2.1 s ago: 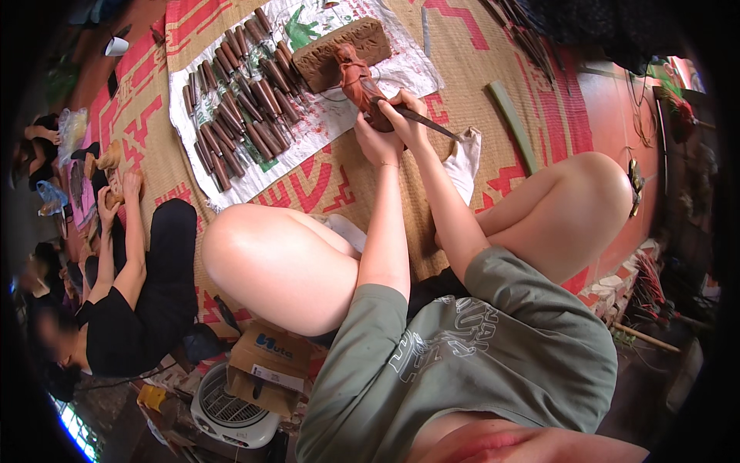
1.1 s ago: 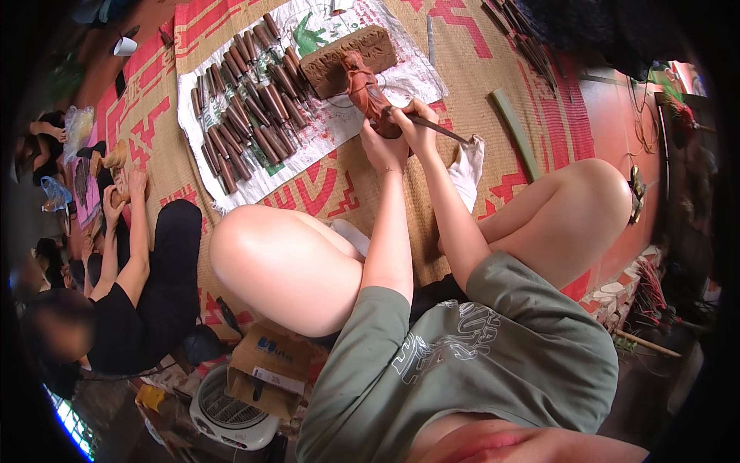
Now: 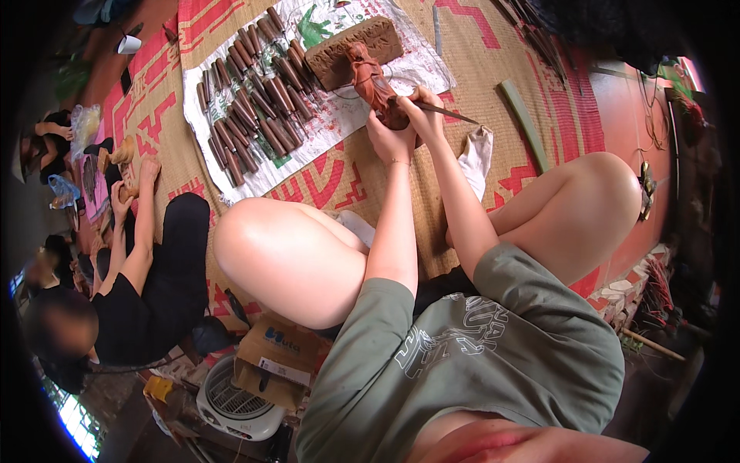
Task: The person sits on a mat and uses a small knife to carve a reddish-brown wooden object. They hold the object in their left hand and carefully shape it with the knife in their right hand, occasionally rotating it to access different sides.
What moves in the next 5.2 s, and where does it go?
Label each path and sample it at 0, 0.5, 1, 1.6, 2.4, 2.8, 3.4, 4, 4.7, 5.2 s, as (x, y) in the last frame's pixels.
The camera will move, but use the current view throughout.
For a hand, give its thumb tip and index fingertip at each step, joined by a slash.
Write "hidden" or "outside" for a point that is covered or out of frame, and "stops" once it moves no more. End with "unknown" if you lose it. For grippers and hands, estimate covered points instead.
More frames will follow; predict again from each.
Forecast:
right hand: (404, 99)/(413, 106) (405, 100)/(414, 107) (410, 104)/(419, 113) (408, 102)/(417, 111) (395, 97)/(406, 105) (401, 99)/(411, 107) (399, 94)/(409, 103) (418, 96)/(428, 105) (417, 96)/(428, 106) (413, 95)/(422, 104)

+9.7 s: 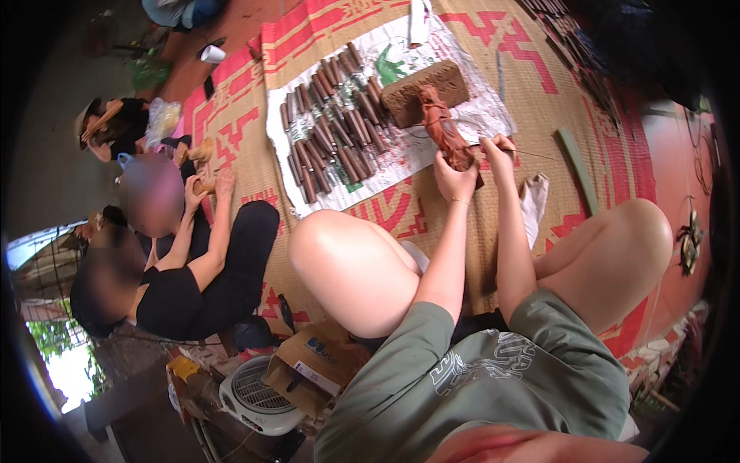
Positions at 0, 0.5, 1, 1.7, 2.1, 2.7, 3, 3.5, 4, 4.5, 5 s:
small dark carving knife: (509, 150) (506, 148) (508, 149) (509, 152) (511, 147) (501, 146) (496, 146) (501, 152) (507, 152) (510, 165) (506, 169)

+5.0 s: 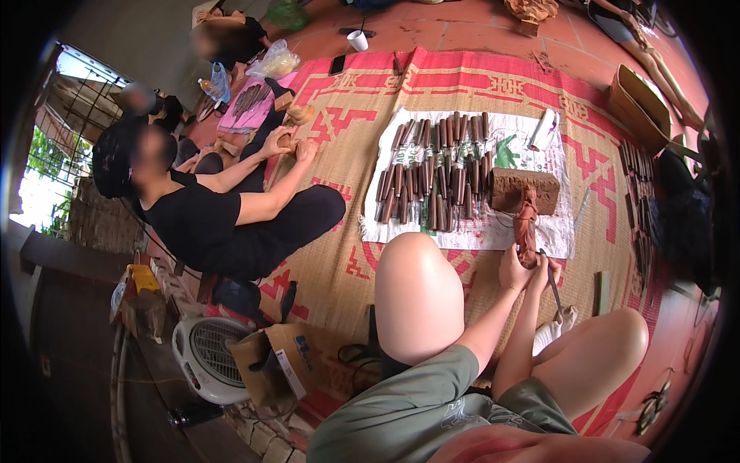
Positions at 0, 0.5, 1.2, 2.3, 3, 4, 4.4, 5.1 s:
small dark carving knife: (553, 282) (556, 282) (558, 270) (565, 272) (565, 274) (548, 259) stops
right hand: (546, 253)/(547, 261) (546, 252)/(547, 264) (550, 253)/(550, 266) (547, 253)/(550, 260) (550, 254)/(552, 261) (532, 243)/(536, 247) (536, 243)/(539, 251) (536, 243)/(539, 242)

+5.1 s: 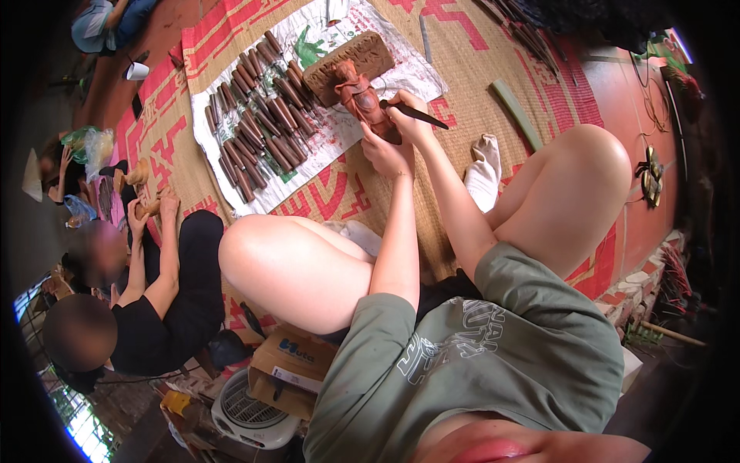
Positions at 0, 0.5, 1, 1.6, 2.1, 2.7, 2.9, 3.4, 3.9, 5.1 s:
small dark carving knife: (415, 113) (413, 123) (426, 118) (438, 120) (436, 115) (433, 116) (434, 116) (427, 116) hidden (407, 120)
left hand: (402, 127)/(361, 124) (400, 128)/(361, 125) (400, 129)/(361, 122) (402, 130)/(363, 122) (401, 130)/(365, 129) (403, 131)/(366, 129) (400, 127)/(364, 128) (400, 123)/(367, 126) (394, 120)/(367, 127) (383, 125)/(366, 131)
right hand: (389, 109)/(393, 106) (393, 115)/(393, 113) (402, 114)/(404, 115) (414, 117)/(416, 114) (410, 111)/(413, 110) (406, 112)/(409, 111) (407, 112)/(409, 110) (399, 111)/(403, 108) unknown

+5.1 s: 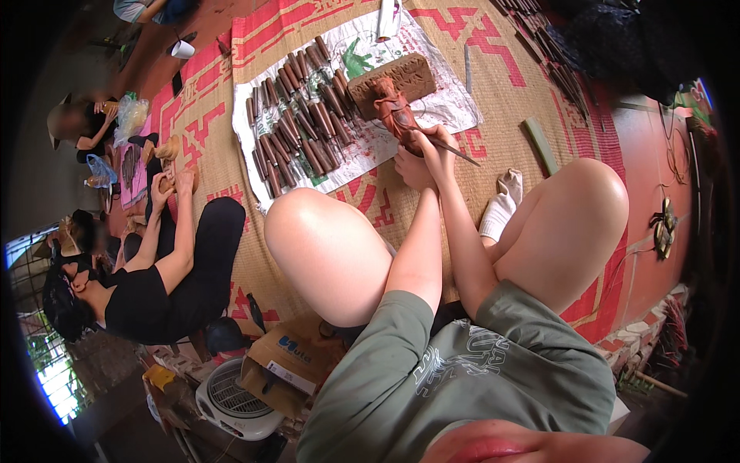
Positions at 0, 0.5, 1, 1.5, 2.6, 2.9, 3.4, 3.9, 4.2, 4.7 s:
small dark carving knife: (444, 145) (457, 145) (465, 139) (465, 134) (464, 135) (471, 132) (465, 130) (460, 140) stops
left hand: (420, 145)/(403, 148) (431, 145)/(402, 148) (436, 147)/(404, 147) (436, 148)/(405, 145) (437, 147)/(406, 144) (437, 150)/(405, 144) (439, 148)/(407, 144) (436, 145)/(404, 147) stops
right hand: (417, 132)/(421, 134) (433, 132)/(436, 138) (434, 132)/(441, 139) (433, 128)/(440, 132) (433, 125)/(439, 131) (439, 124)/(443, 130) (432, 125)/(437, 130) (428, 134)/(435, 139) (430, 134)/(435, 140) (428, 132)/(434, 133)

